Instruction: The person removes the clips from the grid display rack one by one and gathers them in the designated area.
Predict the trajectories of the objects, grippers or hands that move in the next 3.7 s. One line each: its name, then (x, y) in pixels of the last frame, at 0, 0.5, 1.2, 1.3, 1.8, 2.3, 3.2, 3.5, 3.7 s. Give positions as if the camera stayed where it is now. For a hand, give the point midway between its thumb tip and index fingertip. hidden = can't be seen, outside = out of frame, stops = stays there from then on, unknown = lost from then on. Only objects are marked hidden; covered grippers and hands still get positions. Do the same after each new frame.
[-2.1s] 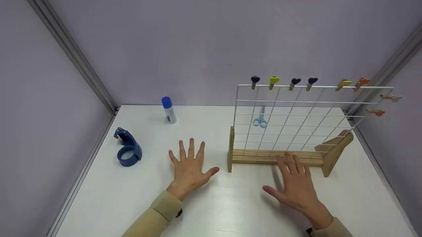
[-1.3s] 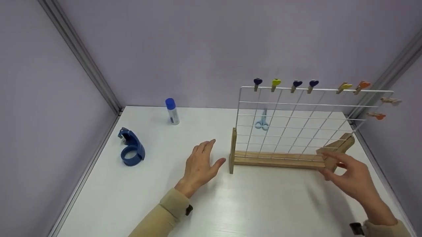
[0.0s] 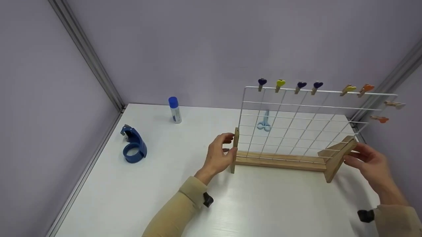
white wire grid rack with wooden base: (301, 130) (301, 130) (292, 130) (289, 130) (268, 128) (256, 127) stops
dark blue heart clip: (262, 84) (262, 84) (250, 82) (246, 82) (222, 81) (206, 80) stops
yellow-green heart clip: (280, 85) (280, 85) (268, 84) (264, 84) (240, 82) (224, 81) stops
dark blue heart clip: (301, 87) (301, 87) (289, 86) (284, 85) (259, 84) (243, 83) stops
dark blue heart clip: (317, 87) (317, 87) (305, 86) (301, 86) (275, 84) (259, 83) stops
left hand: (236, 140) (237, 138) (229, 137) (227, 137) (211, 136) (200, 136) stops
right hand: (343, 150) (342, 149) (332, 149) (329, 149) (312, 146) (301, 144) (301, 151) (278, 145) (265, 134)

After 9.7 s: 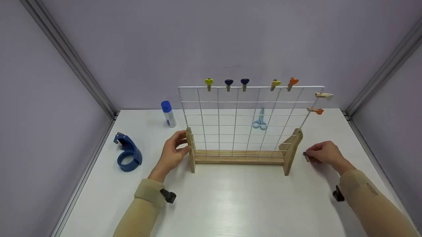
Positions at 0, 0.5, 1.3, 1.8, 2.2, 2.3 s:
right hand: (306, 151) (311, 145) (335, 102) (317, 71) (280, 63) (272, 63)

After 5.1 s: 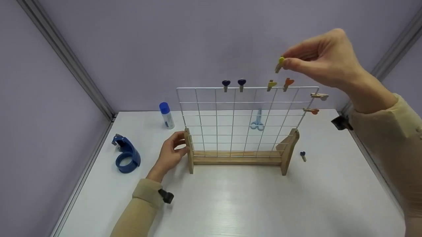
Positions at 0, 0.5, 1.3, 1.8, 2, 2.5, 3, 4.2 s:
yellow-green heart clip: hidden (324, 73) (333, 121) (319, 140) (315, 149) (313, 156) stops

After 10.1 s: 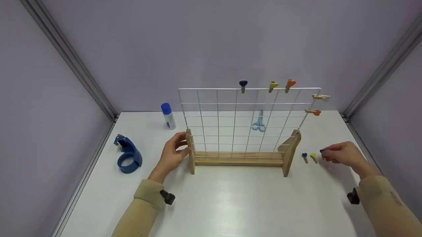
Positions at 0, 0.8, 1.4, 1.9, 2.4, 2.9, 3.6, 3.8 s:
right hand: (321, 150) (321, 155) (326, 152) (330, 135) (326, 110) (328, 81) (281, 71) (267, 75)

